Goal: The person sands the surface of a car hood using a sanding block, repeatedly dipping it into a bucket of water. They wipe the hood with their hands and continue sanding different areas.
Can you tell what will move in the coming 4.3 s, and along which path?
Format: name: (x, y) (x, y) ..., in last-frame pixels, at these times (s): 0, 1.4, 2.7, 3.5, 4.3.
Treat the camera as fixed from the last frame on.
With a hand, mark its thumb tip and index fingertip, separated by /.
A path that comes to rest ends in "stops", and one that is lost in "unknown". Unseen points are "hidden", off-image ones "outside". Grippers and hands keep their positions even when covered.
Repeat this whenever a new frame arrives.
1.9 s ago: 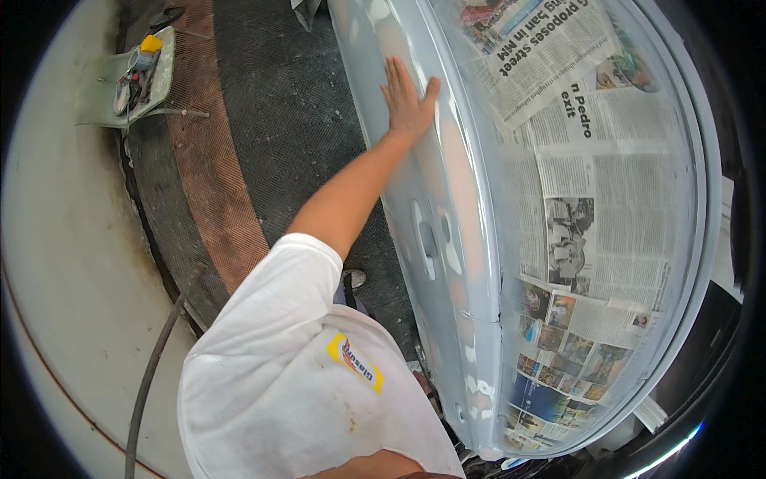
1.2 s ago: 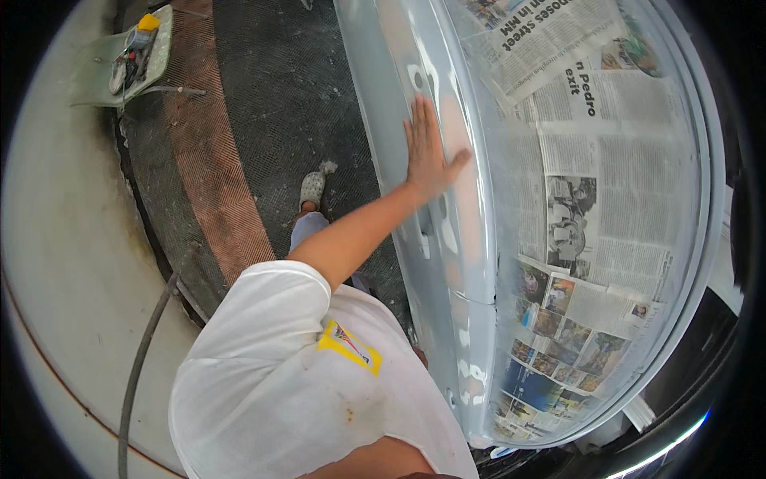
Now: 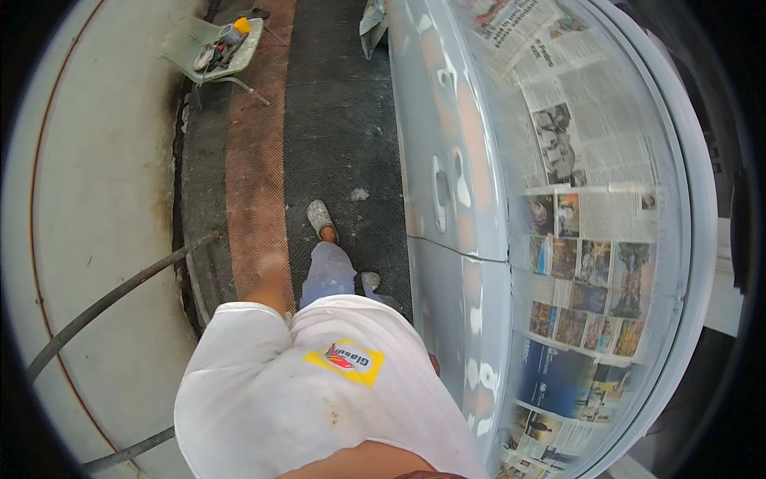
left hand: (282, 249)/(272, 255) (344, 109)/(340, 116) (418, 22)/(407, 26) (416, 41)/(406, 46) (424, 59)/(414, 63)
right hand: (416, 355)/(421, 352) (438, 26)/(442, 7) (428, 33)/(447, 14) unknown

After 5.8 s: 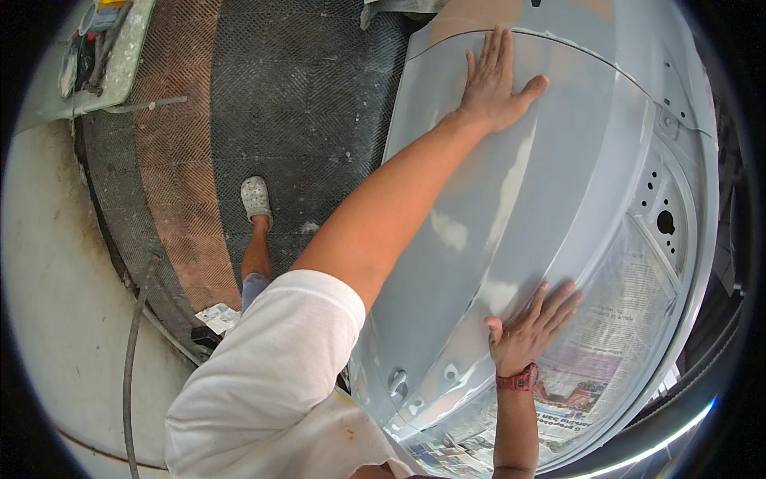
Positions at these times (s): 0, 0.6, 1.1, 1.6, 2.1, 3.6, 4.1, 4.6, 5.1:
left hand: (547, 91)/(500, 34) (491, 233)/(463, 161) (544, 110)/(497, 50) (529, 169)/(493, 101) (387, 290)/(378, 251) (101, 44)/(109, 54) unknown

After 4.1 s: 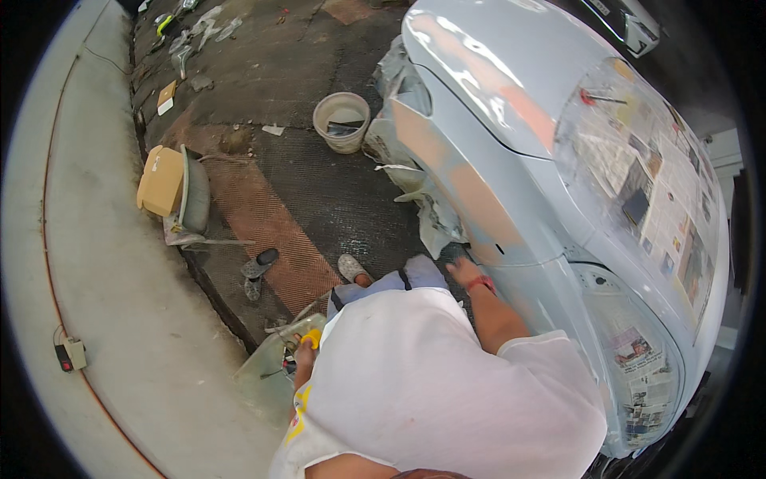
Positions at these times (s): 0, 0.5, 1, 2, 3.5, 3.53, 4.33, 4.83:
white plastic bucket: (342, 122) (342, 122) (342, 122) (339, 125) (362, 195) stops
long black sanding block: (343, 127) (343, 127) (343, 127) (343, 127) hidden hidden (345, 185) (309, 182)
yellowish sandpaper piece: hidden hidden hidden hidden hidden hidden (328, 197) (371, 208)
left hand: (311, 333)/(312, 335) (250, 232)/(249, 238) (247, 173)/(243, 176) (273, 184)/(281, 167) (274, 196)/(279, 184) (273, 196)/(279, 184) (341, 179)/(343, 181) (307, 179)/(311, 190)
right hand: (452, 270)/(460, 265) (419, 252)/(429, 254) (374, 162)/(384, 165) (343, 149)/(350, 154) (352, 204)/(362, 220) (351, 205)/(360, 219) (331, 197)/(345, 189) (354, 200)/(363, 193)

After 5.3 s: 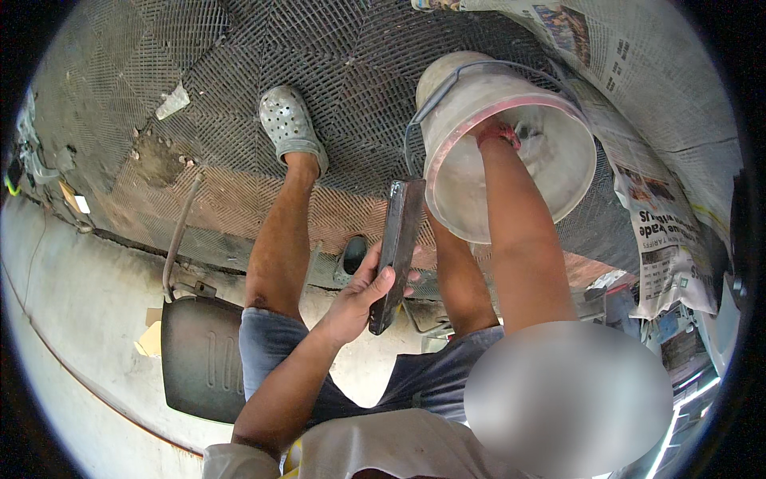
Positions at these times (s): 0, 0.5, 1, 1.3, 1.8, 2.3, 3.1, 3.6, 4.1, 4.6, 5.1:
long black sanding block: (397, 255) (396, 255) (395, 248) (394, 245) (396, 243) (393, 243) stops
bunch of dark sandpaper scraps: hidden (466, 159) (459, 148) (462, 150) (477, 156) (474, 137) (488, 121) (497, 111) (481, 149) (481, 149) (461, 148)
left hand: (389, 267)/(399, 235) (394, 260)/(403, 237) (389, 257)/(402, 232) (389, 251)/(401, 228) (391, 245)/(403, 225) stops
right hand: (450, 122)/(456, 101) (476, 113)/(463, 119) (448, 119)/(457, 116) (449, 117)/(444, 126) (504, 122)/(471, 122) (498, 130)/(493, 114) (442, 110)/(443, 112) (474, 98)/(483, 85) (499, 143)/(522, 124) (479, 121)/(493, 110) (440, 110)/(441, 99)

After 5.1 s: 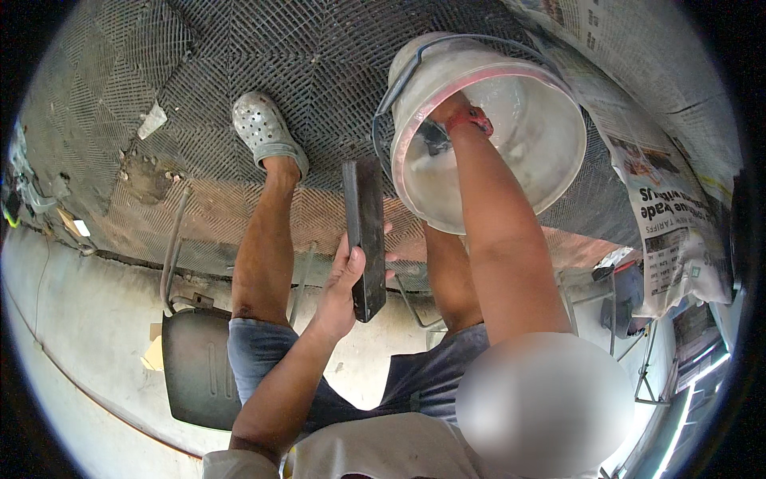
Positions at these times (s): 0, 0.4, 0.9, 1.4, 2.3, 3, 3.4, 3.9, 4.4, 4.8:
long black sanding block: (364, 239) (365, 238) (365, 239) (349, 236) (218, 404) (171, 392) (217, 417) (212, 412) (111, 357) (90, 336)
bunch of dark sandpaper scraps: (434, 135) (438, 136) (466, 140) (442, 133) hidden hidden hidden hidden hidden hidden
yellowish sandpaper piece: hidden (443, 134) (486, 148) (448, 143) hidden hidden hidden hidden hidden hidden
left hand: (357, 246)/(371, 219) (357, 243)/(372, 219) (355, 242)/(375, 221) (337, 237)/(361, 218) (233, 415)/(211, 388) (182, 411)/(137, 368) (235, 424)/(193, 401) (227, 422)/(201, 395) (106, 368)/(104, 341) (90, 340)/(92, 325)
right hand: (415, 98)/(415, 88) (448, 125)/(444, 118) (499, 141)/(487, 132) (486, 203)/(495, 168) (681, 374)/(686, 336) (620, 388)/(619, 381) (613, 340)/(615, 332) (663, 342)/(671, 328) (639, 401)/(659, 365) (559, 379)/(601, 280)

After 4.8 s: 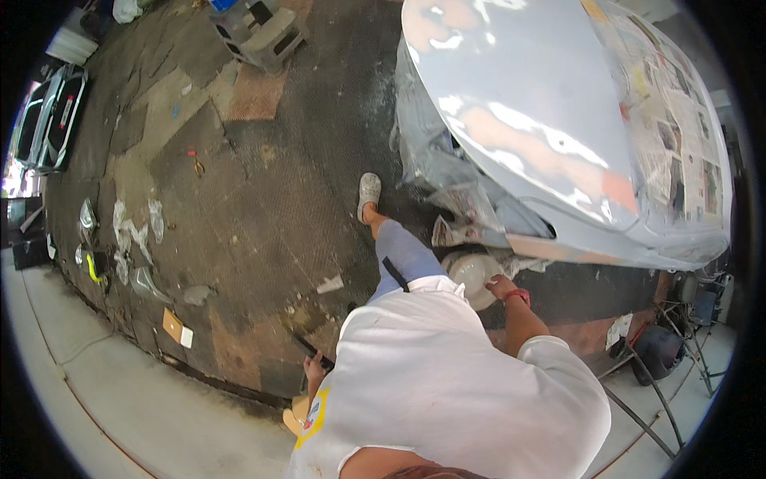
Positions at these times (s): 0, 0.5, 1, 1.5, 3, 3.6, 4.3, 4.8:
long black sanding block: (312, 350) (248, 242) (247, 18) outside outside hidden hidden outside
olive sandpaper sheet: hidden (647, 28) (647, 28) (647, 28) (647, 28) (647, 28) (647, 29) outside
left hand: (319, 347)/(313, 347) (251, 235)/(243, 240) (249, 10)/(243, 19) outside outside outside (639, 28)/(644, 33) outside
right hand: (484, 282)/(492, 277) (340, 84)/(344, 78) outside outside outside outside outside outside

